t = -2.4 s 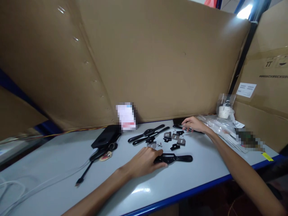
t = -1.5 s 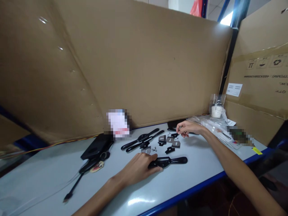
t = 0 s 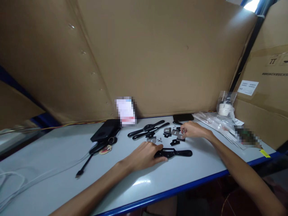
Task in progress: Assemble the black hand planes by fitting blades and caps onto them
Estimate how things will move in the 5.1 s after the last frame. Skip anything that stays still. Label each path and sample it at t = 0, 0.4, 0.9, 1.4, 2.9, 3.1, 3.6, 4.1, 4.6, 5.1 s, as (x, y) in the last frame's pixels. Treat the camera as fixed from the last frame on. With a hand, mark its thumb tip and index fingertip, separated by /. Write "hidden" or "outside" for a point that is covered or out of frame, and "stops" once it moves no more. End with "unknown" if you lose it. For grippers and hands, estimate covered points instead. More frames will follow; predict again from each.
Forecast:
slotted steel blade: (181, 137) (181, 137) (181, 137) (180, 132) (168, 144) (168, 144) (169, 153) (168, 153) (168, 152) (169, 154)
left hand: (167, 158)/(158, 156) (168, 157)/(158, 157) (167, 158)/(159, 156) (167, 158)/(159, 155) (167, 158)/(160, 152) (167, 158)/(161, 152) (167, 158)/(161, 151) (167, 156)/(162, 151) (166, 153)/(161, 152) (166, 152)/(159, 155)
right hand: (182, 137)/(182, 135) (182, 138)/(181, 135) (183, 142)/(182, 137) (180, 133)/(181, 133) (169, 143)/(167, 142) (169, 144)/(167, 144) (168, 146)/(165, 147) (171, 159)/(166, 149) (171, 159)/(166, 150) (176, 128)/(176, 128)

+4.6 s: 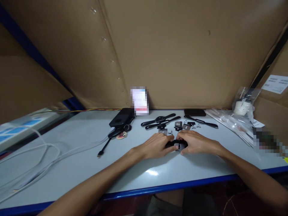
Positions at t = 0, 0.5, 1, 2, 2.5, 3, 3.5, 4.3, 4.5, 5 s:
black blade cap: (191, 124) (191, 124) (191, 124) (179, 138) (181, 133) (181, 131) (183, 131) (180, 140) (180, 135) (180, 147)
left hand: (177, 147)/(172, 145) (177, 146)/(170, 148) (177, 146)/(169, 148) (177, 146)/(170, 148) (177, 146)/(169, 149) (176, 143)/(169, 149) (171, 142)/(167, 149) stops
right hand: (181, 154)/(177, 144) (188, 123)/(188, 123) (197, 122)/(193, 122) (180, 139)/(181, 137) (182, 134)/(177, 132) (183, 131)/(178, 129) (184, 131)/(178, 130) (181, 138)/(175, 137) (182, 135)/(175, 134) (179, 144)/(176, 143)

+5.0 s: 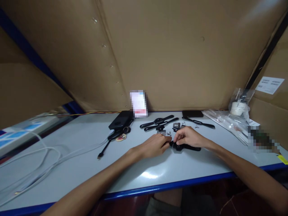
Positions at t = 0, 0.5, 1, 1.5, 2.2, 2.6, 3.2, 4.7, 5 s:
small silver screw: hidden hidden hidden hidden (200, 131) (199, 134) (190, 129) (176, 144) (176, 145)
left hand: (168, 143)/(167, 149) (168, 143)/(168, 148) (172, 141)/(166, 149) (175, 143)/(167, 149) (174, 144)/(167, 149) (174, 144)/(167, 149) (174, 144)/(168, 149) (179, 150)/(170, 145) (179, 151)/(170, 145)
right hand: (177, 144)/(174, 143) (176, 143)/(174, 143) (199, 123)/(197, 124) (199, 127)/(198, 128) (199, 130)/(198, 130) (198, 133)/(199, 133) (189, 131)/(192, 132) (178, 145)/(177, 144) (178, 146)/(176, 147)

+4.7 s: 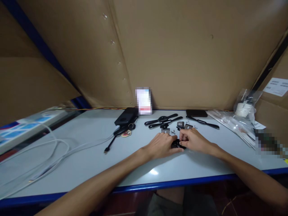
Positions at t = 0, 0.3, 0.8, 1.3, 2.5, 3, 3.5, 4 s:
right hand: (182, 143)/(181, 142) (182, 145)/(180, 145) (183, 144)/(180, 148) (182, 143)/(180, 146) (184, 146)/(179, 147) (182, 142)/(179, 144) (180, 143)/(189, 148) (180, 140)/(185, 146)

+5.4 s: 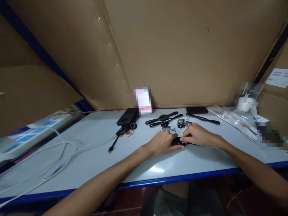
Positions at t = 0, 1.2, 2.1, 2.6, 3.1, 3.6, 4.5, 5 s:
black hand plane body: (179, 142) (175, 142) (214, 127) stops
black blade cap: (179, 143) (175, 143) (213, 129) stops
small silver screw: (181, 141) hidden (214, 127) stops
black hand plane body: (166, 121) (166, 121) (166, 121) (166, 121) (163, 121) (161, 121) (176, 139) (177, 139)
left hand: (183, 147)/(175, 141) (182, 146)/(174, 143) (176, 135)/(174, 139) (164, 123)/(169, 120) (159, 124)/(162, 121) (158, 123)/(161, 121) (171, 144)/(173, 138) (175, 144)/(174, 136)
right hand: (181, 139)/(189, 145) (181, 140)/(184, 145) (212, 119)/(213, 121) (190, 121)/(189, 119) (187, 125)/(183, 124) (194, 117)/(190, 116) (194, 127)/(189, 124) (190, 125)/(188, 122)

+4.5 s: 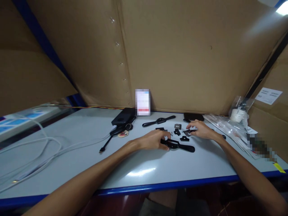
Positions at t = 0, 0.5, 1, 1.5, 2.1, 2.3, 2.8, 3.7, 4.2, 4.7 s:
slotted steel blade: (187, 132) (186, 130) (185, 130) (188, 126) (183, 126) (181, 126) (182, 129) (178, 137) (177, 144) (176, 144)
left hand: (168, 148)/(169, 143) (172, 148)/(171, 140) (172, 148)/(170, 141) (172, 148)/(169, 142) (172, 148)/(169, 142) (173, 148)/(169, 142) (173, 147)/(170, 141) stops
right hand: (190, 133)/(186, 130) (187, 130)/(185, 127) (186, 131)/(184, 127) (189, 125)/(185, 122) (184, 123)/(184, 126) (185, 123)/(184, 124) (181, 132)/(182, 128) (176, 133)/(177, 134) (177, 136)/(174, 137) (179, 146)/(171, 139)

